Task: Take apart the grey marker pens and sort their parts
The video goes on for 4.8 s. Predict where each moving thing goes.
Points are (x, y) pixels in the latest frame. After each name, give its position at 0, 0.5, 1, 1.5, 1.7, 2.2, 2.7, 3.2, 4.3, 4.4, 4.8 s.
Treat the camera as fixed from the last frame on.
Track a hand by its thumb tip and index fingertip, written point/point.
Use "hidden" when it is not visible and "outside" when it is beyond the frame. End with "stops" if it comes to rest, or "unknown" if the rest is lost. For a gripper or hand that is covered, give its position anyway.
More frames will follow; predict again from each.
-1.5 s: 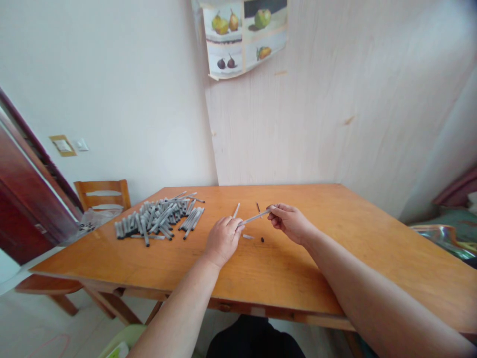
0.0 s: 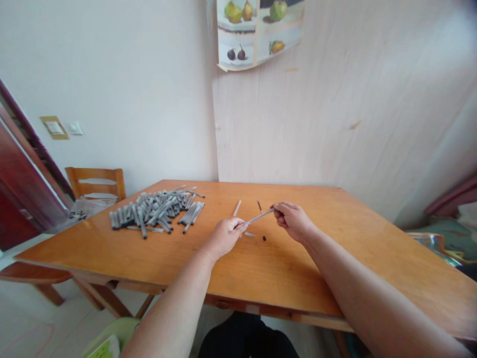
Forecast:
grey pen barrel: (258, 218) (253, 216) (225, 199) (218, 202) (222, 201) (234, 202) (232, 207) stops
clear pen cap: (272, 210) (290, 198) (261, 232) (249, 242) stops
left hand: (248, 225)/(246, 233) (241, 223)/(242, 230) (227, 212)/(228, 216) (227, 211)/(228, 215) (229, 213)/(231, 215) (242, 219)/(246, 218) (241, 218)/(244, 216) (242, 219)/(243, 221) stops
right hand: (275, 206)/(275, 210) (288, 198)/(289, 202) (260, 228)/(262, 227) (254, 242)/(253, 243) (254, 234)/(254, 238) (247, 224)/(249, 235) (248, 225)/(250, 233) (248, 226)/(250, 229) (248, 227)/(250, 235) stops

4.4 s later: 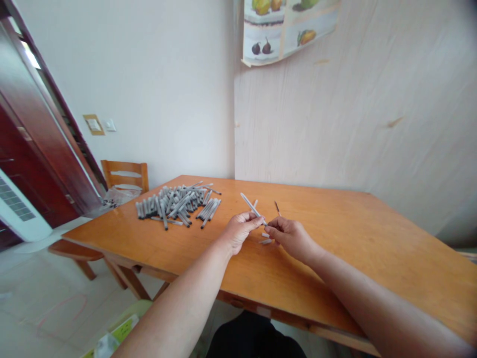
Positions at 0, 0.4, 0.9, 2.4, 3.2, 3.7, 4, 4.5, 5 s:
grey pen barrel: (251, 207) (251, 207) (250, 207) (251, 208) (241, 207) (242, 207) (243, 207) (244, 207) (220, 203)
black pen tip: (265, 224) (266, 225) (265, 225) (266, 226) (279, 230) (276, 241) stops
thin ink refill: hidden hidden hidden hidden hidden hidden hidden (265, 225) (267, 211)
left hand: (265, 219)/(263, 222) (265, 219)/(262, 222) (264, 218)/(262, 221) (265, 219)/(261, 224) (255, 213)/(253, 217) (256, 214)/(253, 217) (257, 215)/(255, 218) (257, 215)/(255, 217) (236, 205)/(234, 210)
right hand: (266, 229)/(268, 234) (266, 230)/(269, 234) (267, 229)/(268, 233) (268, 231)/(270, 234) (281, 234)/(280, 235) (279, 241)/(278, 240) (273, 228)/(272, 230) (272, 229)/(271, 233) (287, 224)/(286, 227)

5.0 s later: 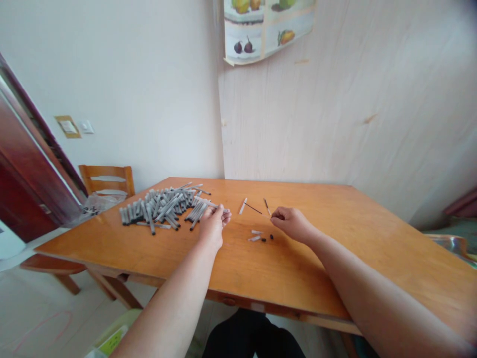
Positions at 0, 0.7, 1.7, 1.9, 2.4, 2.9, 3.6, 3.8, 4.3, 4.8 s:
grey pen barrel: (208, 204) (232, 204) (235, 206) (234, 206) (235, 208) (236, 204) (240, 205) stops
thin ink refill: (256, 209) (274, 206) (268, 204) stops
left hand: (225, 205)/(223, 210) (235, 218)/(232, 215) (234, 217)/(231, 215) (233, 217)/(230, 215) (226, 215)/(226, 214) (230, 209)/(231, 210) (233, 207)/(233, 209) (241, 210)/(234, 208) stops
right hand: (275, 220)/(274, 223) (281, 215)/(283, 219) (273, 212)/(275, 219) stops

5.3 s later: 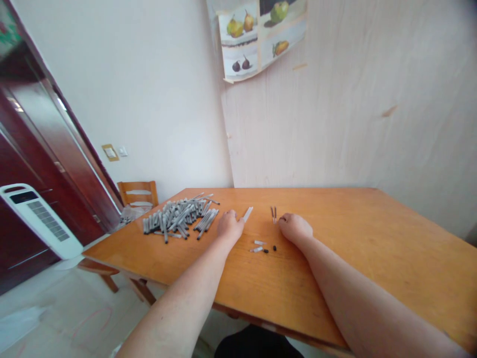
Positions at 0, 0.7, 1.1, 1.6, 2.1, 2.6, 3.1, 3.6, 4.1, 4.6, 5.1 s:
grey pen barrel: hidden (206, 222) (205, 223) (213, 219) (247, 224) (249, 227) (257, 237) (253, 245) (257, 242) (255, 239) (245, 235)
clear pen cap: hidden hidden hidden (220, 208) (255, 211) (259, 213) (268, 228) (260, 236) (263, 233) (259, 231) (299, 203)
left hand: (240, 219)/(236, 218) (202, 237)/(198, 236) (202, 238)/(199, 240) (206, 233)/(204, 236) (236, 243)/(234, 246) (238, 245)/(236, 247) (246, 253)/(245, 252) (250, 258)/(251, 258) (251, 256)/(251, 257) (249, 253)/(249, 256) (241, 249)/(244, 254)
right hand: (282, 222)/(282, 226) (283, 222)/(283, 227) (283, 222)/(282, 226) (284, 219)/(283, 222) (288, 216)/(287, 221) (286, 220)/(283, 225) (269, 219)/(268, 225) (263, 227)/(261, 233) (265, 226)/(261, 231) (261, 223)/(259, 227) (299, 198)/(290, 202)

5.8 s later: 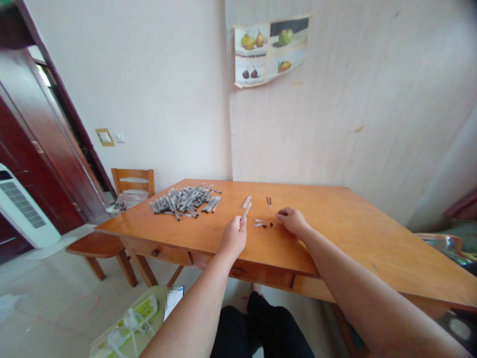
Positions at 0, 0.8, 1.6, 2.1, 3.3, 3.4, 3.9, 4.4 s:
grey pen barrel: (246, 212) (246, 211) (244, 209) (243, 207) (234, 201) (236, 197) (249, 190) (248, 193)
clear pen cap: (278, 216) (275, 222) (274, 221) (265, 212) (251, 222) stops
black pen tip: hidden hidden hidden hidden (239, 218) (244, 210) (259, 202) (259, 203)
left hand: (245, 219)/(245, 226) (245, 219)/(245, 226) (244, 219)/(244, 225) (241, 218)/(242, 224) (238, 207)/(240, 209) (241, 201)/(242, 203) (254, 194)/(255, 195) (254, 196)/(254, 198)
right hand: (277, 217)/(278, 218) (280, 220)/(274, 218) (277, 223)/(277, 225) (265, 216)/(268, 220) (270, 205)/(270, 209) (266, 205)/(265, 209) (260, 200)/(259, 209) (259, 204)/(259, 211)

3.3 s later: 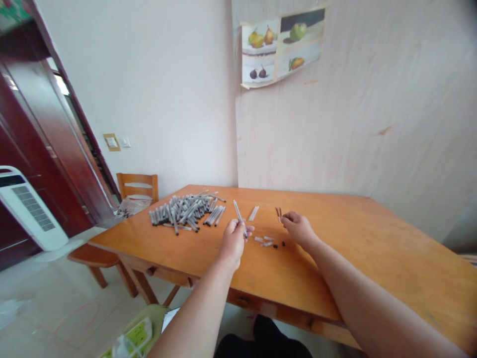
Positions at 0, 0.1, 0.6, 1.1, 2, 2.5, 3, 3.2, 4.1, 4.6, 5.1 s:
grey pen barrel: (240, 216) (242, 210) (258, 202) (256, 205) (255, 206) (256, 207) (255, 208) (255, 209) (253, 210) stops
black pen tip: (246, 237) (252, 227) (270, 216) (270, 218) (269, 219) (271, 219) (271, 220) (271, 221) (271, 220) (272, 221) (278, 230)
left hand: (246, 222)/(247, 225) (248, 216)/(250, 217) (264, 207)/(265, 209) (263, 210)/(264, 211) (264, 210)/(262, 213) (265, 211)/(265, 211) (265, 210)/(263, 213) (265, 211)/(263, 213) (266, 211)/(263, 214) (265, 211)/(262, 214) (261, 209)/(259, 214)
right hand: (282, 220)/(281, 224) (277, 219)/(277, 224) (270, 216)/(269, 226) (269, 219)/(269, 227) (269, 221)/(270, 227) (271, 219)/(271, 226) (272, 220)/(271, 227) (271, 222)/(271, 225) (271, 221)/(272, 227) (272, 223)/(274, 226) (281, 233)/(280, 234)

